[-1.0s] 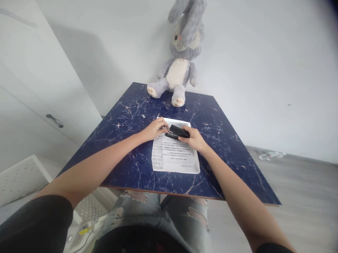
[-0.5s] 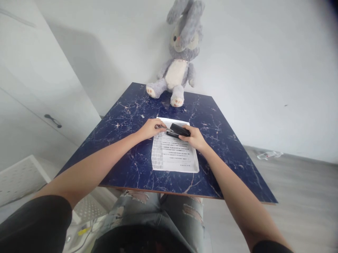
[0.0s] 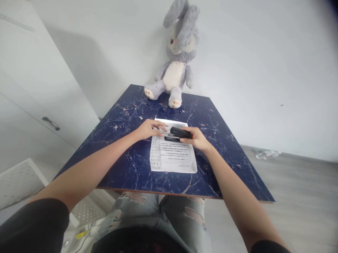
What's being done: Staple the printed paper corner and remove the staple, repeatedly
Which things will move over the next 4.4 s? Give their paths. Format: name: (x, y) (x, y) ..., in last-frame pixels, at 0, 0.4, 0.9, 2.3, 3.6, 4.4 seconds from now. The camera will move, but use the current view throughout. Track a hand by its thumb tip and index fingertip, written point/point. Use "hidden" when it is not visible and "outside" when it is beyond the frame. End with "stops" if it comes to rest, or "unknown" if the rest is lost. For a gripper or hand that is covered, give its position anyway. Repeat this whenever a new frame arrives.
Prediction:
black stapler: (179, 134) (171, 138) (171, 142) (188, 133) (182, 131) (183, 132)
printed white paper: (173, 147) (173, 147) (178, 148) (195, 139) (189, 139) (189, 139)
small silver staple strip: hidden hidden hidden hidden (156, 117) (147, 118)
left hand: (164, 136)/(168, 127) (164, 141)/(165, 132) (161, 136)/(162, 130) (144, 122)/(148, 121) (161, 121)/(159, 127) (148, 119)/(150, 120)
right hand: (180, 140)/(178, 135) (172, 143)/(173, 139) (174, 147)/(172, 143) (186, 135)/(185, 130) (179, 134)/(179, 125) (182, 135)/(184, 132)

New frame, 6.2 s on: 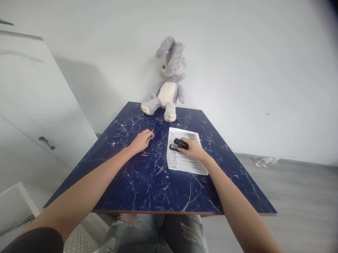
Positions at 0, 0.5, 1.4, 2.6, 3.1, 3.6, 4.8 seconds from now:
left hand: (149, 139)/(154, 138) (149, 139)/(154, 139) (149, 136)/(154, 136) (156, 139)/(152, 142) (158, 143)/(153, 144) (155, 141)/(156, 139) (148, 138)/(151, 137)

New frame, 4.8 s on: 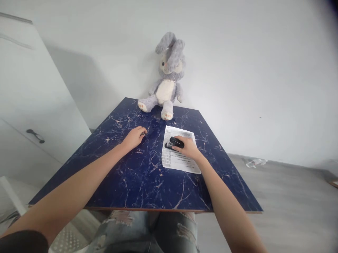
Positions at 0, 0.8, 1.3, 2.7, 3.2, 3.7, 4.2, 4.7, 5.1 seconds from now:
black stapler: (175, 143) (168, 147) (169, 147) (198, 138) (197, 145) (193, 144) (190, 143) (189, 144) (194, 145)
printed white paper: (181, 150) (176, 152) (176, 152) (172, 150) (171, 149) (170, 150) (170, 151) (169, 151) (167, 148)
left hand: (143, 136)/(146, 135) (145, 136)/(147, 135) (145, 134)/(146, 137) (165, 162)/(171, 153) (164, 160)/(170, 151) (164, 160)/(170, 153) (163, 161)/(170, 153) (163, 161)/(169, 154) (161, 158)/(167, 151)
right hand: (173, 147)/(172, 139) (168, 150)/(166, 144) (168, 150)/(166, 144) (195, 136)/(197, 134) (197, 149)/(194, 146) (188, 146)/(188, 146) (186, 138)/(186, 144) (186, 139)/(187, 145) (190, 149)/(195, 146)

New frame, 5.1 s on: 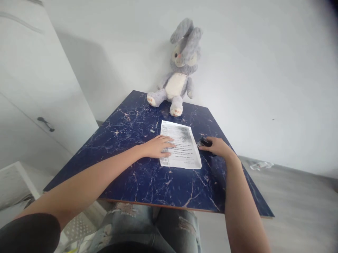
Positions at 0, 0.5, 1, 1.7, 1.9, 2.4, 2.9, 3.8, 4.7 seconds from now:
black stapler: (204, 143) (181, 144) (180, 148) (179, 149) (178, 149) (179, 142) (171, 136) (179, 144) (177, 144)
left hand: (170, 155)/(176, 147) (170, 145)/(171, 143) (162, 137)/(167, 138) (163, 132)/(165, 134) (163, 133)/(165, 135) (163, 129)/(164, 131) (168, 132)/(168, 134) (173, 146)/(176, 134) (151, 131)/(153, 132)
right hand: (199, 147)/(204, 144) (176, 142)/(183, 144) (191, 152)/(181, 145) (188, 155)/(178, 144) (180, 158)/(174, 144) (178, 147)/(174, 138) (177, 143)/(166, 137) (176, 148)/(177, 143) (201, 134)/(201, 134)

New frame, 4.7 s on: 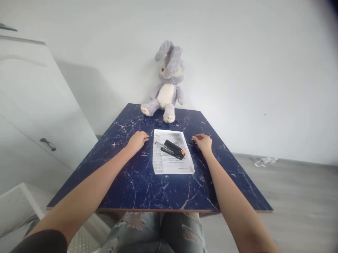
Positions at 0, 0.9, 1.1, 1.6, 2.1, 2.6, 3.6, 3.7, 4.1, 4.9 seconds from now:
black stapler: (173, 149) (171, 148) (171, 148) (171, 148) (171, 150) (191, 139) (183, 148) (183, 148) (180, 146) (176, 146)
printed white paper: (172, 153) (172, 153) (172, 153) (172, 153) (173, 153) (170, 151) (155, 149) stops
left hand: (148, 139)/(149, 140) (160, 142)/(163, 141) (162, 145)/(164, 146) (160, 145)/(163, 142) (164, 149)/(168, 139) (158, 146)/(156, 137) (172, 159)/(171, 147) (173, 161)/(174, 150) (172, 164)/(176, 155) (170, 164)/(175, 158)
right hand: (194, 137)/(195, 138) (169, 152)/(168, 146) (169, 151)/(168, 146) (170, 151)/(169, 147) (170, 153)/(167, 148) (190, 139)/(189, 135) (181, 150)/(179, 147) (181, 150)/(178, 147) (178, 144)/(174, 142) (172, 143)/(171, 144)

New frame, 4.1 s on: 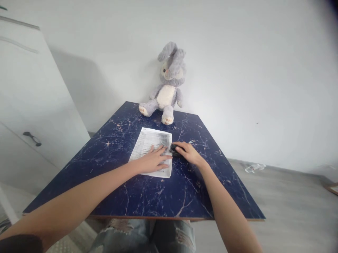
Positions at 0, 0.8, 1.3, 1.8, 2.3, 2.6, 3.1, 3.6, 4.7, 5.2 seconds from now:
black stapler: (177, 150) (173, 149) (173, 149) (188, 141) (168, 156) (194, 165) (176, 157) (139, 154) (174, 160) (172, 148)
printed white paper: (153, 153) (152, 153) (152, 152) (155, 157) (162, 164) (186, 171) (168, 163) (127, 166) (165, 168) (165, 168)
left hand: (169, 167)/(173, 158) (166, 167)/(172, 161) (166, 165)/(171, 160) (167, 169)/(171, 161) (153, 138)/(149, 145) (150, 136)/(147, 143) (122, 123)/(120, 127) (107, 124)/(105, 125) (159, 141)/(161, 144) (155, 135)/(157, 136)
right hand: (176, 147)/(172, 145) (169, 146)/(168, 146) (167, 149)/(167, 143) (189, 143)/(191, 142) (171, 161)/(171, 157) (203, 154)/(196, 153) (167, 140)/(169, 133) (134, 138)/(136, 128) (181, 168)/(172, 158) (176, 154)/(167, 141)

